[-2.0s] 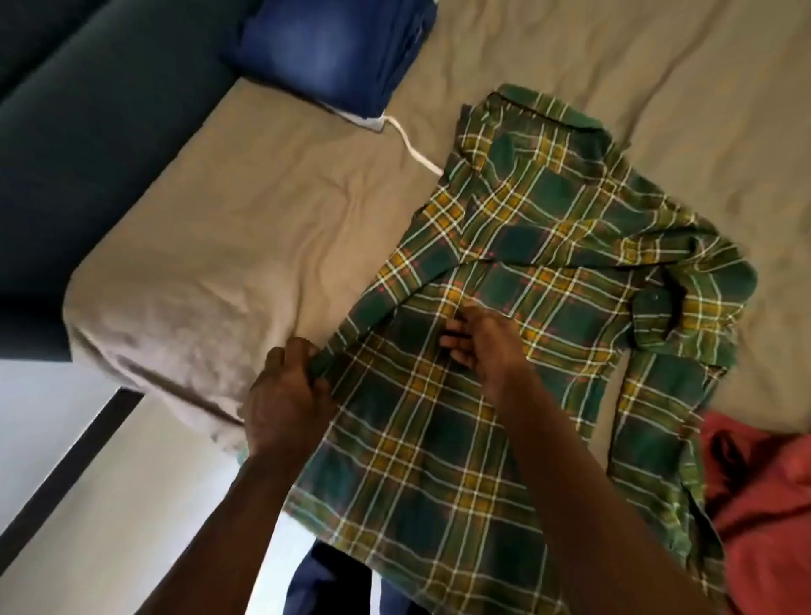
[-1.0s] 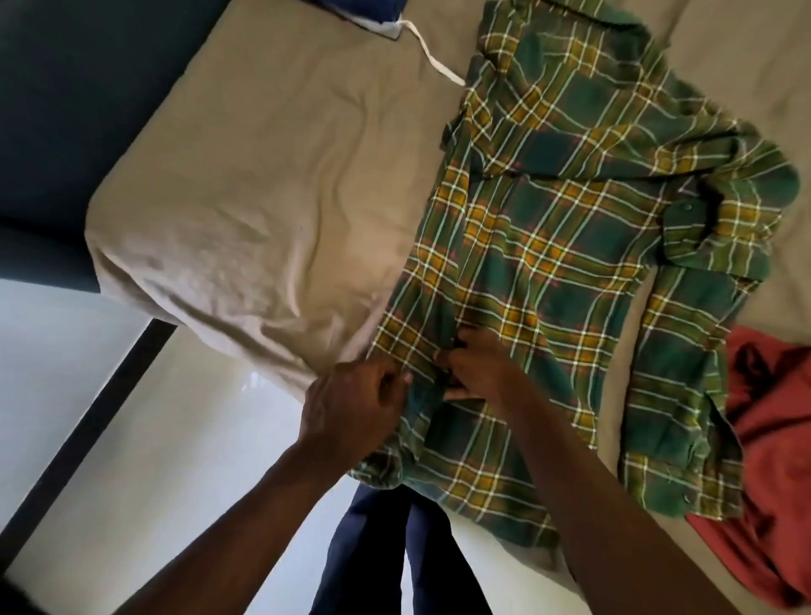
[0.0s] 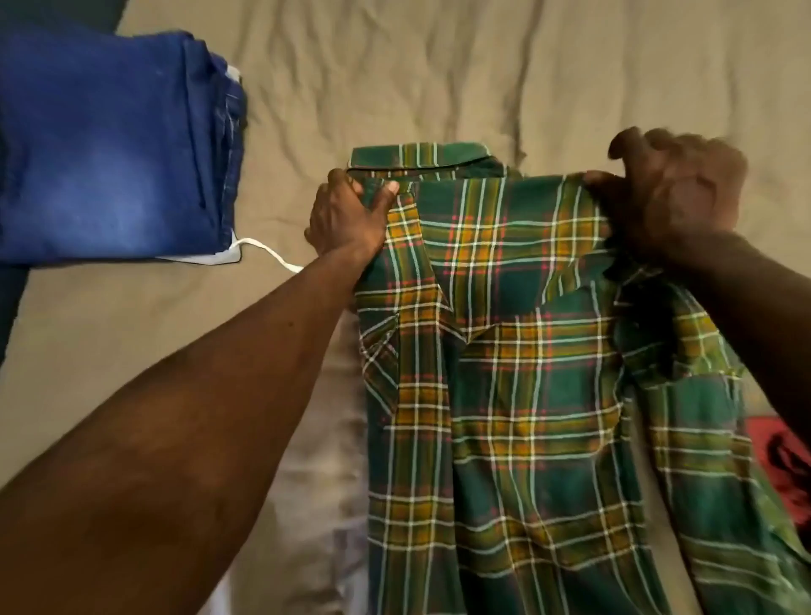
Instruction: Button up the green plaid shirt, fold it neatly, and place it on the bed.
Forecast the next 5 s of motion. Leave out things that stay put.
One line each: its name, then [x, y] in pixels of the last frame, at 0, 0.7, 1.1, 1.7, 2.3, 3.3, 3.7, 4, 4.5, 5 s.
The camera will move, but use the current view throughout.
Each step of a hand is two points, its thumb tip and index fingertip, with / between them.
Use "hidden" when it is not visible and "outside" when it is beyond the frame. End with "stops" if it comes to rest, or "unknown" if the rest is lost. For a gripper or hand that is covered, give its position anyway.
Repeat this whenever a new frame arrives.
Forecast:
green plaid shirt: [501, 406] [513, 412] [517, 436] [528, 459] [547, 495] [532, 537] [493, 512] [496, 456] [502, 422] [512, 411]
left hand: [391, 177]/[359, 189] [419, 333]/[411, 283] [397, 407]/[346, 375] outside [643, 453]/[665, 438] [550, 453]/[592, 435] [537, 458]/[542, 439] [572, 388]/[572, 378] [584, 350]/[576, 338] [469, 344]/[471, 332]
right hand: [593, 169]/[623, 150] [414, 415]/[417, 425] [446, 556]/[480, 600] outside outside outside outside outside [707, 295]/[695, 302] [632, 81]/[597, 73]

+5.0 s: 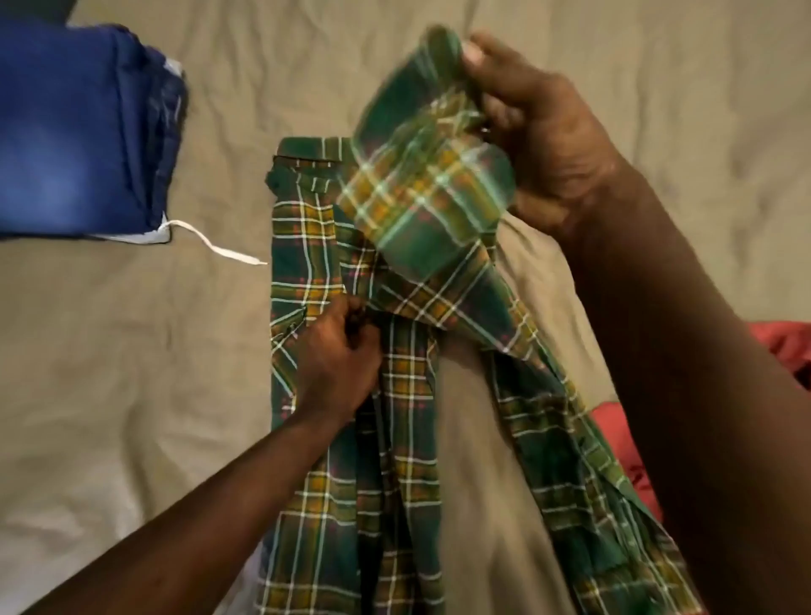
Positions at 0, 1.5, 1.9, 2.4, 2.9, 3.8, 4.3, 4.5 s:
green plaid shirt: [387, 380] [358, 372] [351, 381] [347, 363] [264, 341] [345, 386] [354, 386] [337, 392]
left hand: [368, 322]/[371, 312] [407, 542]/[382, 553] [333, 447]/[318, 456] [315, 239]/[306, 254] [234, 125]/[226, 143] [318, 300]/[321, 309] [322, 196]/[319, 209] [308, 288]/[284, 274]
right hand: [460, 85]/[449, 78] [436, 527]/[438, 526] [433, 388]/[460, 346] [379, 323]/[403, 267] [420, 227]/[392, 239] [371, 300]/[371, 325] [407, 281]/[430, 290] [342, 367]/[375, 383]

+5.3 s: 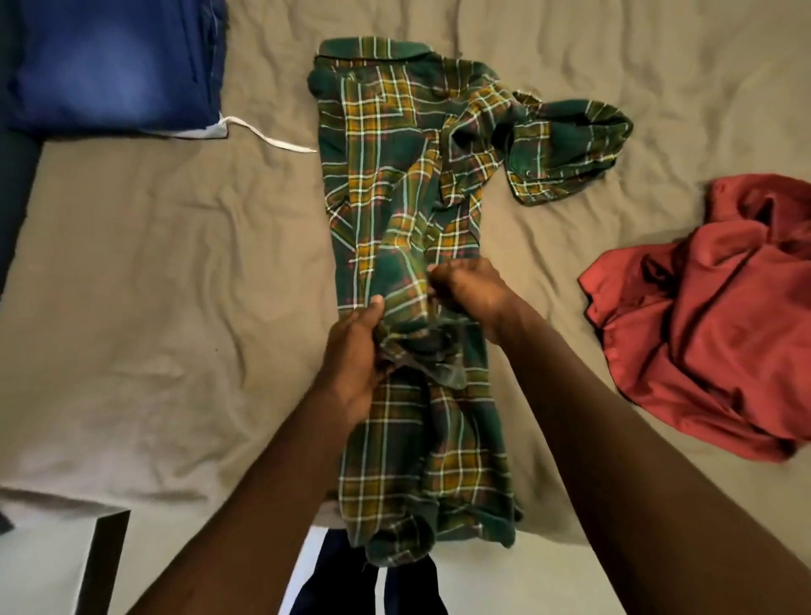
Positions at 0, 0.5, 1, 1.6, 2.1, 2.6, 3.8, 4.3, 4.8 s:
green plaid shirt: [412, 266] [409, 274] [412, 267] [415, 267] [409, 237] [402, 196] [408, 255] [406, 261] [410, 271]
left hand: [385, 300]/[404, 310] [387, 336]/[411, 351] [410, 400]/[362, 356] [467, 187]/[431, 167] unknown
right hand: [428, 268]/[426, 286] [434, 323]/[415, 331] [438, 397]/[447, 402] [567, 122]/[607, 159] unknown

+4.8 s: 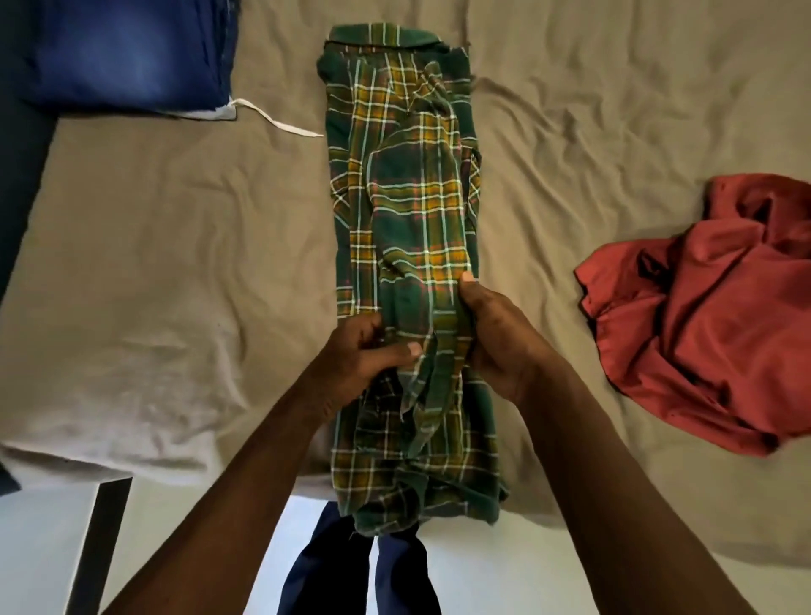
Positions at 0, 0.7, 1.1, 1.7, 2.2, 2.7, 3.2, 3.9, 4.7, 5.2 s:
green plaid shirt: [408, 254] [410, 262] [405, 265] [408, 256] [406, 195] [400, 177] [405, 178] stops
left hand: [418, 349]/[422, 326] [415, 369]/[405, 382] [423, 274]/[401, 211] [396, 414]/[369, 410] [333, 219]/[351, 226] [350, 254]/[331, 241] [327, 228]/[321, 234] [348, 282]/[333, 297] [317, 190]/[315, 199] [308, 176]/[326, 204]
right hand: [459, 275]/[422, 290] [458, 346]/[454, 360] [402, 247]/[405, 179] [422, 411]/[454, 401] [474, 193]/[454, 218] [466, 246]/[480, 256] [476, 256]/[471, 283] [507, 269]/[507, 289] [498, 184]/[498, 199] [498, 180]/[488, 208]

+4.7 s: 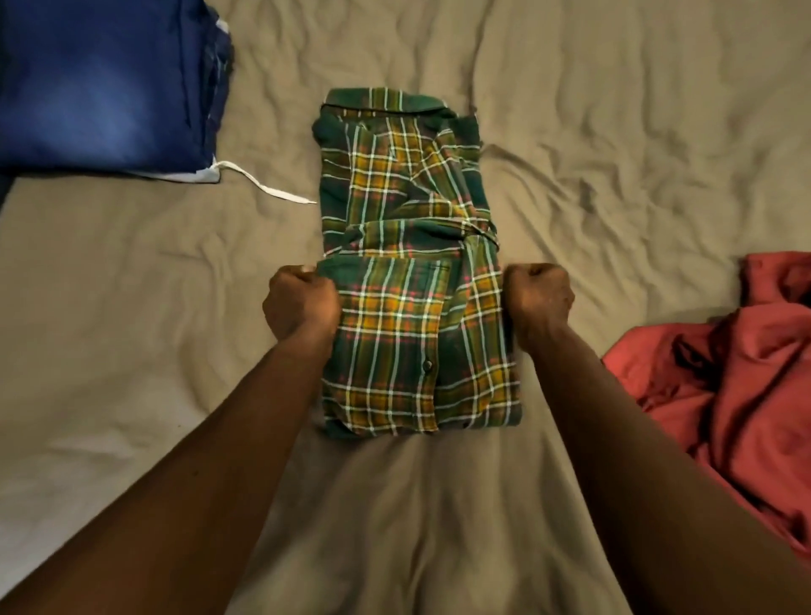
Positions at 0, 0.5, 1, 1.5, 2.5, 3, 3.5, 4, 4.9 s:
green plaid shirt: [412, 260] [410, 254] [407, 254] [409, 260] [420, 255] [433, 229] [410, 149] [407, 117] [405, 251]
left hand: [305, 265]/[303, 272] [295, 249]/[316, 279] [305, 178]/[303, 208] [315, 113]/[304, 158] [318, 365]/[309, 390] [304, 306]/[312, 296] [353, 71]/[359, 97] [447, 73]/[428, 134] [312, 250]/[286, 249]
right hand: [513, 260]/[511, 274] [512, 256]/[500, 284] [518, 189]/[505, 226] [500, 130]/[503, 169] [497, 371]/[501, 373] [549, 306]/[535, 296] [481, 96]/[490, 124] [462, 164]/[453, 159] [489, 245]/[487, 251]

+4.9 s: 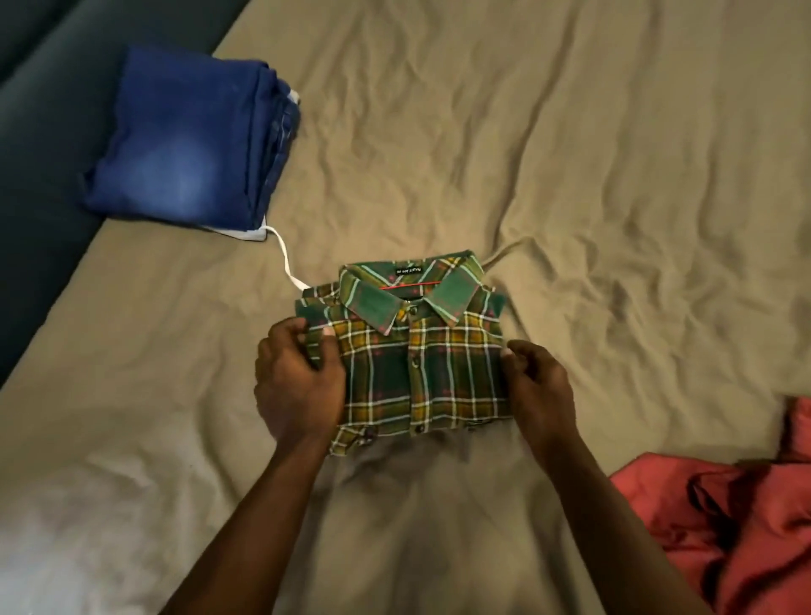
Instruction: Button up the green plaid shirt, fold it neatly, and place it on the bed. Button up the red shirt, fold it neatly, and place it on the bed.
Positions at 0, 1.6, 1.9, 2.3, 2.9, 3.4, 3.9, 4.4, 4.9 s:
green plaid shirt: [408, 355] hidden hidden hidden [524, 516] stops
red shirt: [748, 533] [748, 533] [748, 533] outside hidden hidden hidden hidden hidden

